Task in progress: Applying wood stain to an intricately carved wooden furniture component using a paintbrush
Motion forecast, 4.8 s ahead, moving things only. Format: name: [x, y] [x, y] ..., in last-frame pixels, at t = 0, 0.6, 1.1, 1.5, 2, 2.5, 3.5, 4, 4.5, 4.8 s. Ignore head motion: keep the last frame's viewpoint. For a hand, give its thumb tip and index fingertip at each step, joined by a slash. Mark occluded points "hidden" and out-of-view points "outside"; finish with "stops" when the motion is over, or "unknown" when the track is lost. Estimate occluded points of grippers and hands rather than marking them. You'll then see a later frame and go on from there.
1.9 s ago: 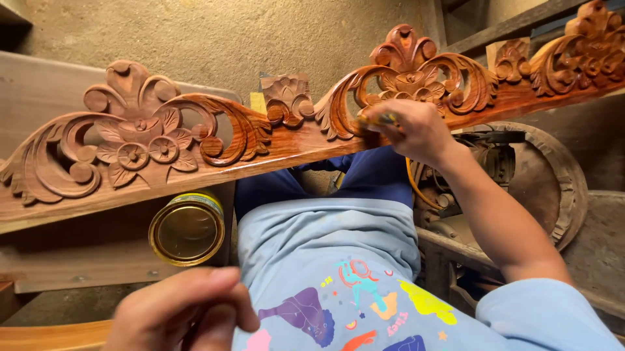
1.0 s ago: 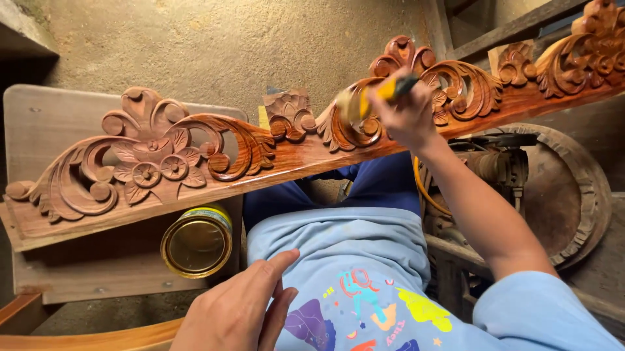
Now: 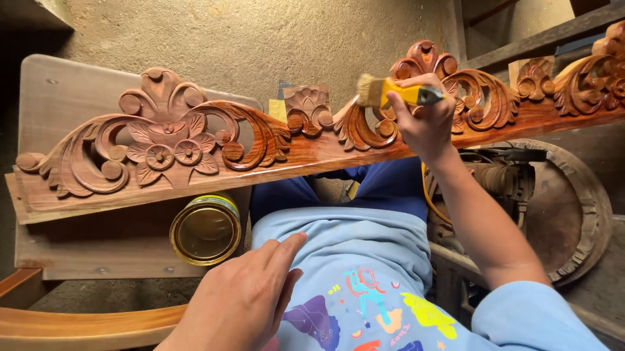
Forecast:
yellow-handled paintbrush: [398, 94] [380, 134] [397, 148] [380, 151] [215, 233] [185, 248] [270, 222] [378, 87] [332, 71] [322, 84]
left hand: [297, 273]/[301, 235] [291, 268]/[296, 234] [266, 251]/[266, 223] [223, 227]/[216, 206] [170, 231]/[166, 235] [175, 228]/[168, 233] [147, 254]/[127, 253] [131, 223]/[108, 212] [121, 231]/[99, 203] [124, 226]/[102, 212]
right hand: [385, 100]/[395, 98] [376, 142]/[377, 134] [405, 156]/[401, 148] [384, 160]/[387, 156] [216, 243]/[211, 233] [185, 257]/[178, 254] [278, 230]/[269, 221] [369, 95]/[372, 81] [322, 78]/[326, 71] [309, 97]/[311, 87]

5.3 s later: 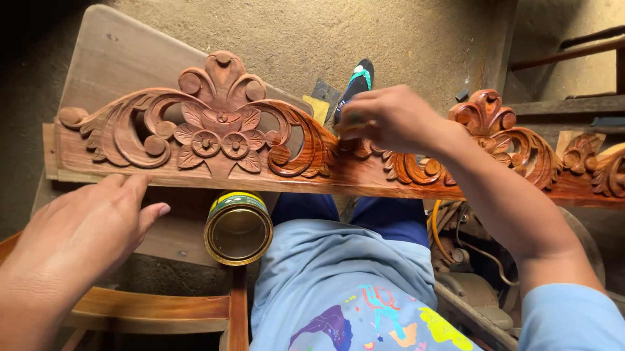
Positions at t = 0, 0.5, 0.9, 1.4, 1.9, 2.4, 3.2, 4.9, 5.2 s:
yellow-handled paintbrush: [353, 120] [405, 89] [397, 135] [367, 135] [422, 134] [425, 117] [411, 104] [462, 129] [439, 162]
left hand: [163, 215]/[138, 195] [160, 210]/[127, 200] [166, 215]/[148, 180] [163, 217]/[147, 182] [163, 218]/[147, 181] [164, 218]/[147, 183] [166, 217]/[149, 185] [155, 226]/[144, 188] [165, 219]/[149, 188]
right hand: [342, 140]/[344, 132] [382, 107]/[388, 94] [383, 148]/[395, 136] [361, 146]/[371, 134] [415, 139]/[418, 129] [411, 130]/[407, 117] [389, 117]/[406, 107] [450, 126]/[460, 128] [427, 175]/[429, 167]

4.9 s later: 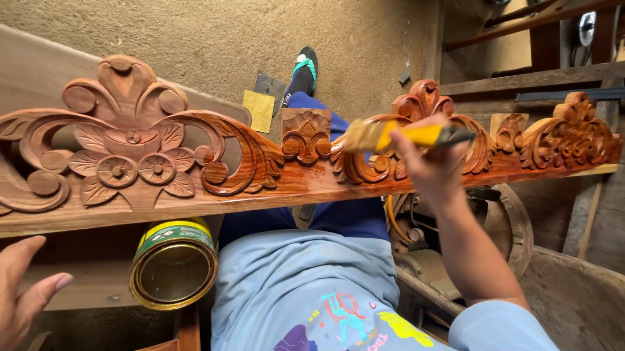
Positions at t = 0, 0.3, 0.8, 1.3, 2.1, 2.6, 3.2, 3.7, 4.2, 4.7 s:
yellow-handled paintbrush: [405, 137] [385, 176] [337, 218] [385, 208] [335, 211] [340, 203] [352, 203] [348, 191] [385, 176] [350, 198]
left hand: [63, 280]/[37, 236] [75, 270]/[46, 234] [102, 281]/[73, 276] [99, 279]/[70, 273] [104, 280]/[76, 273] [98, 260]/[72, 235] [91, 236]/[58, 240] [90, 226]/[67, 214] unknown
right hand: [394, 134]/[404, 135] [375, 190]/[376, 182] [341, 226]/[332, 216] [371, 217]/[369, 208] [330, 221]/[333, 209] [353, 206]/[348, 203] [352, 216]/[343, 220] [333, 199]/[351, 186] [356, 168]/[377, 171] [339, 192]/[368, 194]

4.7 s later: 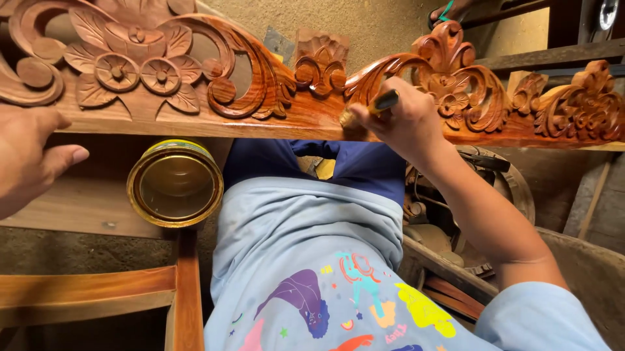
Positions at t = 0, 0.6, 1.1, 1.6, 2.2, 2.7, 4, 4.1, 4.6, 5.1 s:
yellow-handled paintbrush: [371, 108] [248, 180] [176, 199] [231, 207] [470, 109] [354, 118] [422, 76] [440, 67] [437, 102] [447, 71]
left hand: [83, 147]/[63, 120] [129, 161]/[109, 158] [152, 112]/[142, 107] [128, 121]/[134, 126] [118, 154]/[86, 146] [107, 169]/[64, 164] [106, 159]/[73, 138] [99, 158]/[69, 128] [80, 152]/[62, 125] [82, 152]/[59, 126]
right hand: [360, 101]/[392, 103] [233, 199]/[229, 173] [160, 212]/[156, 204] [220, 219]/[217, 216] [448, 114]/[467, 99] [368, 120]/[349, 125] [413, 82]/[425, 78] [415, 73]/[422, 69] [425, 101]/[431, 96] [430, 77]/[438, 67]

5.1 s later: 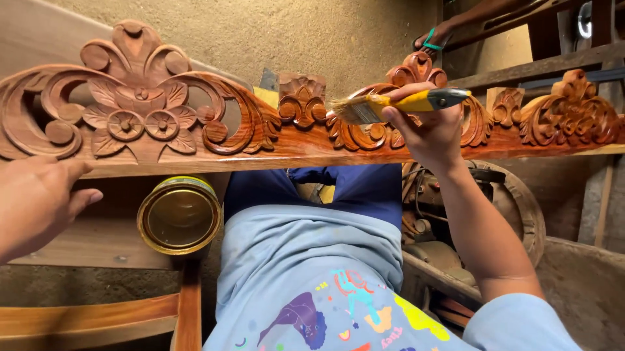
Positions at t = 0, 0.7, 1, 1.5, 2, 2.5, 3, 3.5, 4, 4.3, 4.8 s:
yellow-handled paintbrush: [398, 103] [369, 172] [365, 150] [316, 144] [410, 52] [455, 84] [318, 121] [399, 42] [375, 14] [403, 12] [476, 76]
open yellow and green can of wood stain: [180, 215] [180, 215] [180, 215] [180, 215] [180, 215] [180, 215] [180, 215] [181, 194] [222, 218] [273, 273] [323, 308]
left hand: [100, 194]/[83, 173] [108, 194]/[81, 179] [108, 193]/[85, 174] [102, 194]/[76, 181] [16, 172]/[2, 151] [114, 145]/[12, 109] [250, 188]/[141, 197] [236, 179]/[143, 181] [317, 190]/[192, 226] [414, 242]/outside unknown
right hand: [385, 109]/[390, 101] [377, 179]/[366, 166] [356, 155]/[355, 146] [316, 152]/[313, 142] [394, 53]/[404, 41] [440, 92]/[445, 82] [314, 124]/[310, 121] [395, 53]/[396, 37] [379, 18]/[381, 18] [406, 9]/[402, 13] [478, 82]/[477, 71]

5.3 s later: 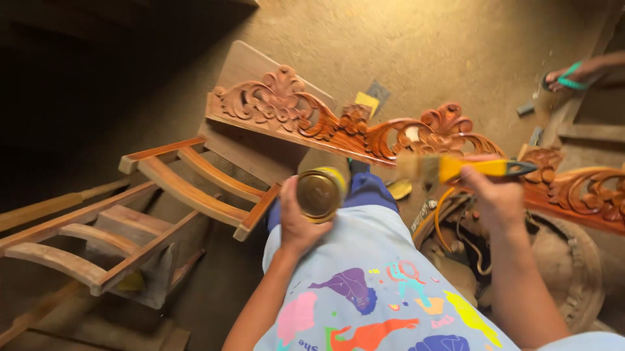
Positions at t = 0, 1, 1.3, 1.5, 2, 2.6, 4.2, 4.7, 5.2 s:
yellow-handled paintbrush: [461, 169] [39, 331] [8, 321] [11, 308] [4, 239] [130, 161] [154, 160] [172, 157] [213, 164]
open yellow and green can of wood stain: [320, 193] [116, 282] [94, 269] [86, 265] [67, 225] [48, 219] hidden hidden [61, 20]
left hand: [333, 219]/[293, 180] [82, 331]/[33, 292] [72, 311]/[19, 283] [60, 302]/[11, 281] [20, 259]/outside [23, 231]/outside unknown
right hand: [465, 171]/[467, 162] [41, 331]/[38, 324] [13, 319]/[11, 317] [10, 307]/[9, 304] [5, 239]/[2, 234] [128, 170]/[124, 160] [149, 166]/[148, 157] [162, 160]/[168, 152] [212, 165]/[215, 165]

